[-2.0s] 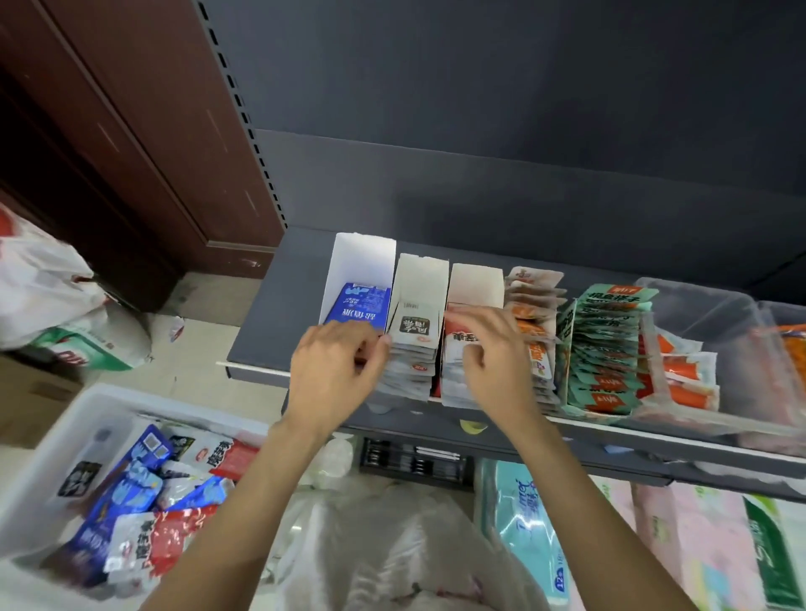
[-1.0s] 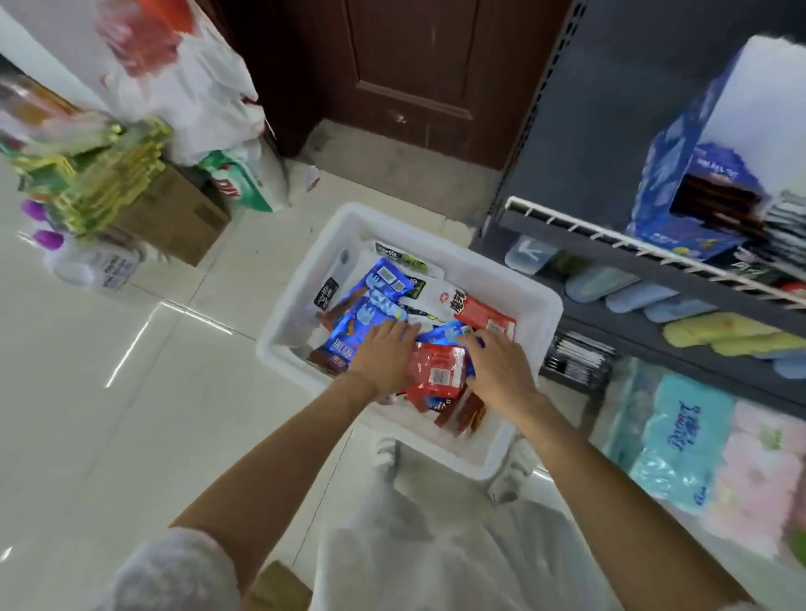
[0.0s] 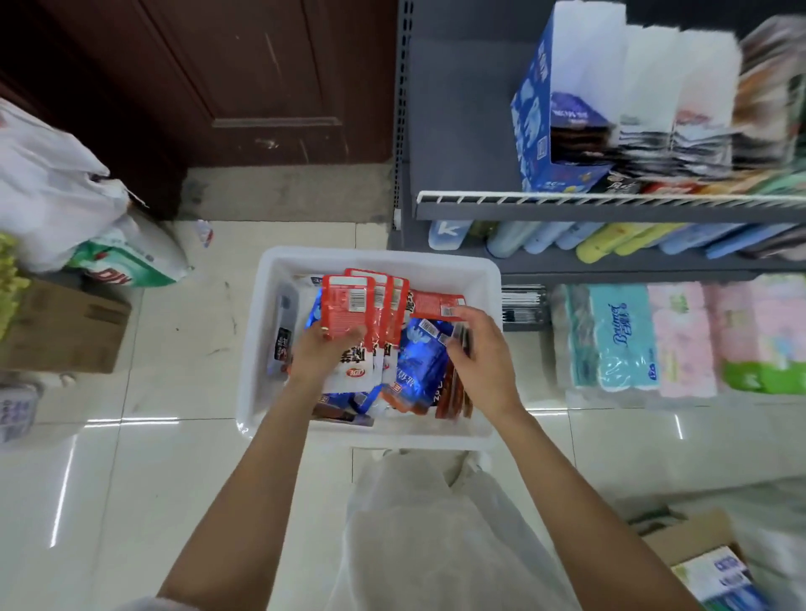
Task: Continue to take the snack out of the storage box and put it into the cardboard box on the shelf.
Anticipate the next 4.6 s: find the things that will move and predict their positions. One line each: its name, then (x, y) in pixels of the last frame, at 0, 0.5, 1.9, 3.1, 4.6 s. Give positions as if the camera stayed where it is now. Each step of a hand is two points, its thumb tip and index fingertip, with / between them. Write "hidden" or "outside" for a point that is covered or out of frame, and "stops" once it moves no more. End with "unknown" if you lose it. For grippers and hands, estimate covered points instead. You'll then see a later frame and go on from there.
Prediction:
bunch of red and white snack packets: (361, 328) (522, 348) (704, 44) outside (789, 33)
left hand: (366, 327)/(355, 320) (518, 339)/(505, 324) (669, 57)/(642, 49) (774, 81)/(791, 74) (711, 121)/(713, 105)
right hand: (451, 336)/(454, 308) (532, 330)/(510, 310) (769, 38)/(759, 41) outside outside

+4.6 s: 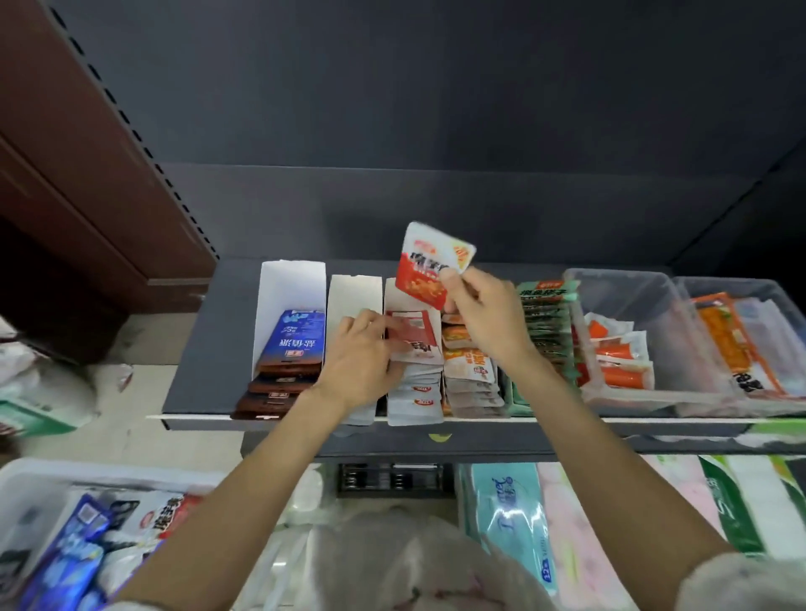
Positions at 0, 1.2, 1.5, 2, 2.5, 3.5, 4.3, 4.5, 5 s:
bunch of red and white snack packets: (423, 302) (400, 361) hidden hidden hidden hidden hidden hidden hidden
blue snack pouch with orange top: (60, 576) (60, 576) (60, 576) (67, 579) (66, 561) (12, 602) (278, 515) (293, 468) (225, 290)
blue snack pouch with orange top: hidden hidden outside outside (94, 594) (87, 595) (310, 520) (320, 472) (347, 272)
left hand: (404, 359)/(413, 342) outside outside outside/(33, 563) (57, 581)/(44, 547) outside (263, 494)/(240, 464) (270, 468)/(257, 446) (160, 263)/(153, 259)
right hand: (446, 270)/(445, 300) (286, 564)/(259, 571) outside (141, 602)/(115, 561) (117, 585)/(128, 559) outside (301, 525)/(317, 505) (309, 481)/(323, 459) (339, 264)/(339, 273)

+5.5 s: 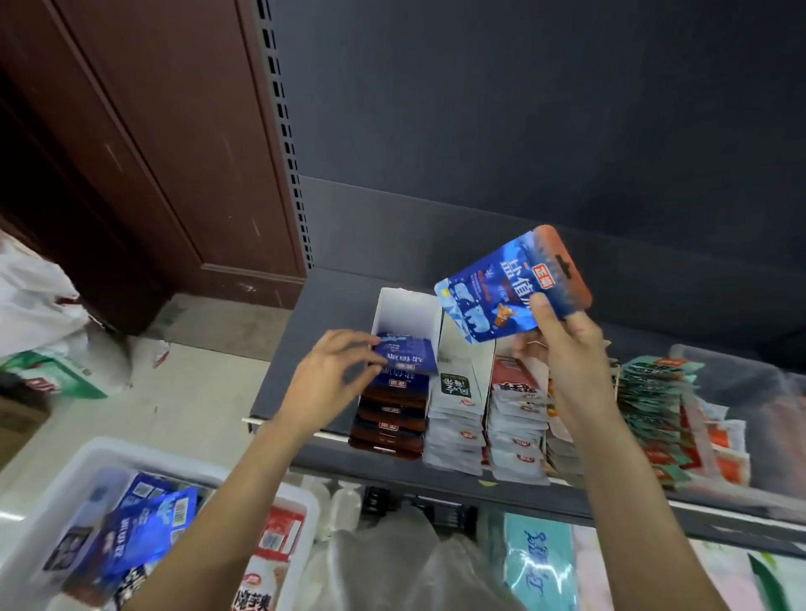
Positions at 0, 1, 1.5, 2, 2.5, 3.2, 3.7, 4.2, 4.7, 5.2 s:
blue snack pouch with orange top: (510, 285) (401, 355) (401, 355) hidden hidden hidden hidden hidden hidden hidden
blue snack pouch with orange top: (149, 527) (149, 527) (149, 527) (166, 520) (68, 538) outside (402, 610) (401, 380) (401, 329) (401, 353)
blue snack pouch with orange top: (194, 603) (194, 603) (194, 603) (194, 603) (190, 569) outside outside (578, 505) (503, 384) (473, 319)
left hand: (381, 368)/(380, 361) outside/(250, 608) outside (159, 556)/(157, 485) (68, 523)/(105, 525) outside outside/(364, 601) (390, 355)/(361, 363) (395, 309)/(390, 293) (384, 402)/(391, 384)
right hand: (533, 295)/(519, 301) (386, 568)/(368, 557) outside/(229, 591) (195, 604)/(198, 543) (211, 563)/(219, 544) outside (550, 575)/(553, 573) (600, 476)/(528, 451) (526, 355)/(498, 361) (502, 320)/(493, 322)

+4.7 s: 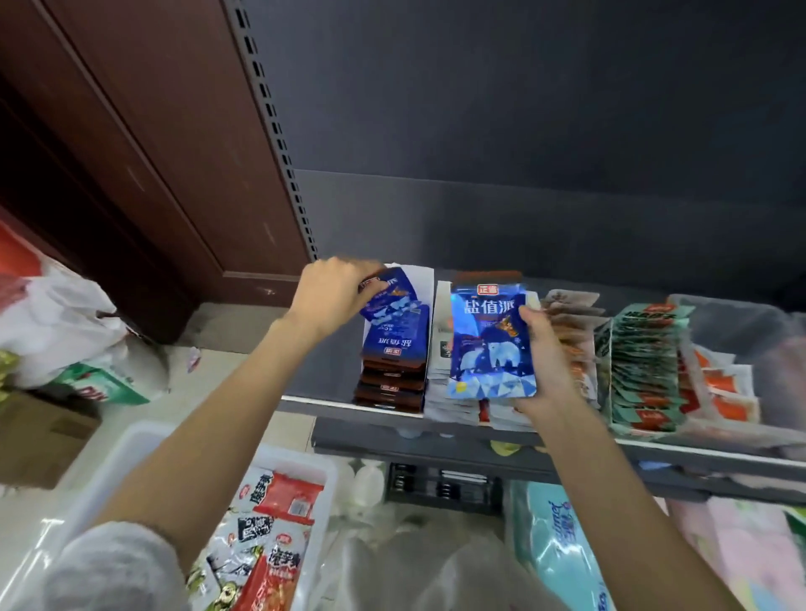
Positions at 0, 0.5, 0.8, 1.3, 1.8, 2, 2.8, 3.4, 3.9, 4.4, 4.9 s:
blue snack pouch with orange top: (392, 295) (395, 319) (395, 330) (395, 330) hidden hidden hidden hidden hidden hidden hidden
blue snack pouch with orange top: (489, 336) (456, 279) (401, 266) (399, 311) stops
red and white snack packet: (280, 493) (280, 493) (280, 493) (280, 493) (280, 493) (280, 493) (256, 483) (259, 480) (353, 460) (652, 325) (518, 334)
pair of red and white snack packets: (275, 567) (275, 567) (275, 567) (275, 567) (275, 567) (275, 567) (257, 568) (151, 543) (297, 456) (450, 397) (472, 269)
left hand: (384, 278)/(380, 264) (385, 367)/(390, 350) (387, 363)/(388, 347) (376, 361)/(377, 351) (166, 547)/(155, 541) (191, 580)/(159, 572) (234, 570)/(234, 545) (145, 548)/(140, 540) (318, 464)/(303, 438) (461, 399)/(438, 379) (481, 278)/(458, 255)
right hand: (508, 308)/(483, 315) (483, 277)/(475, 280) (428, 268)/(425, 268) (422, 332)/(417, 301) (262, 499)/(237, 495) (252, 518)/(242, 490) (258, 496)/(254, 471) (250, 478)/(246, 460) (344, 449)/(365, 388) (672, 331)/(721, 314) (538, 340)/(539, 340)

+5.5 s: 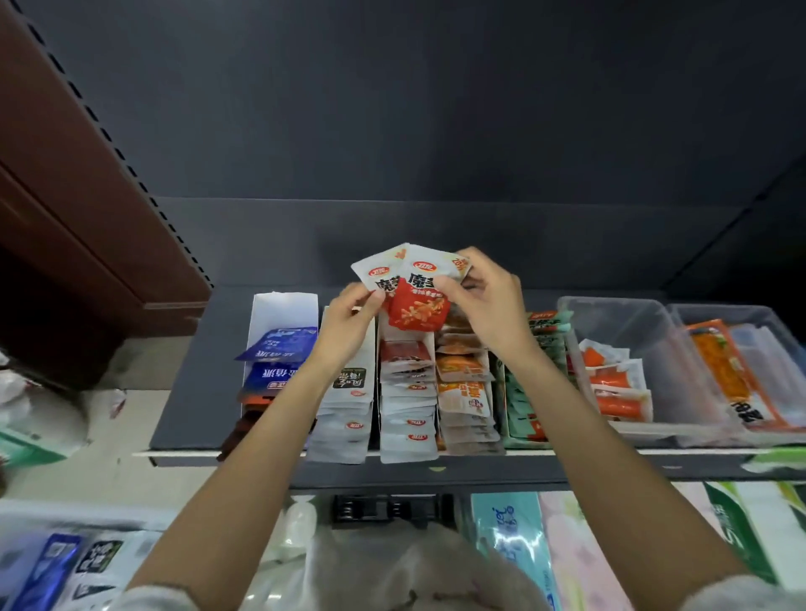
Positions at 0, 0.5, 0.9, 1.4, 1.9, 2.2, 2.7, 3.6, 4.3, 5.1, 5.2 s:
pair of red and white snack packets: (413, 285) (403, 323) (402, 333) (406, 320) stops
white seaweed snack packet: outside outside outside outside outside outside outside outside (363, 496) (338, 344) (345, 335)
white seaweed snack packet: hidden hidden hidden hidden hidden outside outside (65, 560) (203, 515) (226, 395) (222, 390)
white seaweed snack packet: outside outside outside outside outside outside outside (34, 574) (156, 523) (179, 401) (175, 397)
left hand: (378, 290)/(388, 287) (381, 319)/(395, 299) (394, 318)/(403, 313) (241, 406)/(257, 417) outside outside outside (62, 596)/(53, 564) (185, 523)/(165, 493) (206, 397)/(193, 377) (204, 393)/(191, 371)
right hand: (436, 277)/(440, 269) (423, 324)/(422, 320) (411, 327)/(409, 318) (368, 412)/(350, 396) outside/(127, 608) outside/(178, 547) outside/(160, 594) (125, 587)/(126, 553) (366, 542)/(388, 506) (359, 324)/(361, 306) (363, 312)/(363, 294)

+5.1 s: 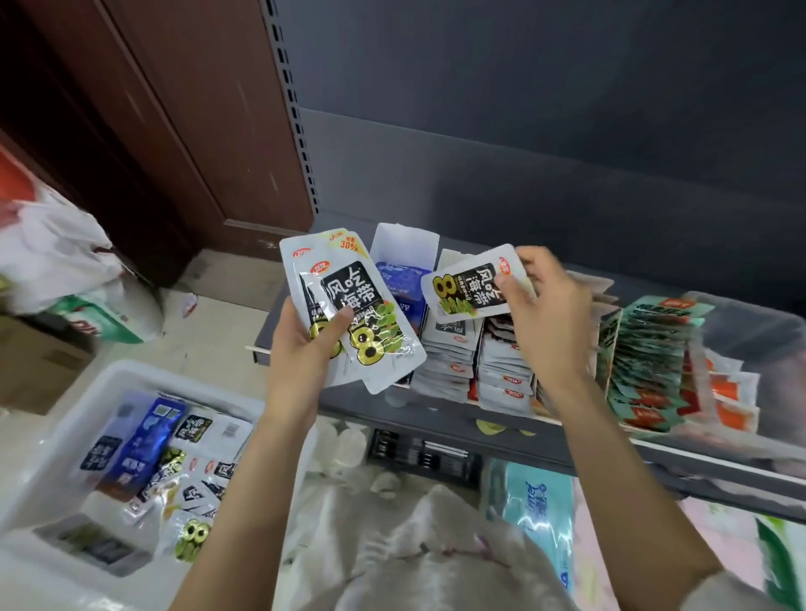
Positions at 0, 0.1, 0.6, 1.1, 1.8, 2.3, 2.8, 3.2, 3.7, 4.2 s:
white seaweed snack packet: (476, 285) (484, 278) (452, 317) (452, 317) hidden hidden hidden hidden hidden hidden
white seaweed snack packet: (361, 310) (356, 304) (396, 298) (577, 269) (602, 237) (454, 306) (442, 327) hidden hidden hidden
white seaweed snack packet: (319, 306) (313, 301) (352, 276) (466, 240) (450, 323) (445, 326) (442, 340) hidden hidden hidden
bunch of white seaweed snack packets: (208, 435) (208, 435) (208, 435) (208, 435) (208, 435) (208, 435) (208, 435) (208, 435) (189, 447) (176, 450)
left hand: (348, 307)/(334, 286) (344, 303)/(330, 281) (387, 293)/(370, 261) (462, 243)/(463, 225) (411, 322)/(447, 310) (443, 340)/(440, 330) (198, 483)/(201, 472) (173, 497)/(156, 482) (187, 458)/(175, 460) (191, 464)/(182, 453)
right hand: (504, 269)/(508, 252) (510, 258)/(514, 240) (444, 286)/(445, 263) (624, 262)/(644, 249) (652, 245)/(681, 238) (467, 312)/(469, 305) (313, 467)/(293, 462) (228, 466)/(221, 434) (217, 451)/(201, 425) (185, 450)/(193, 438)

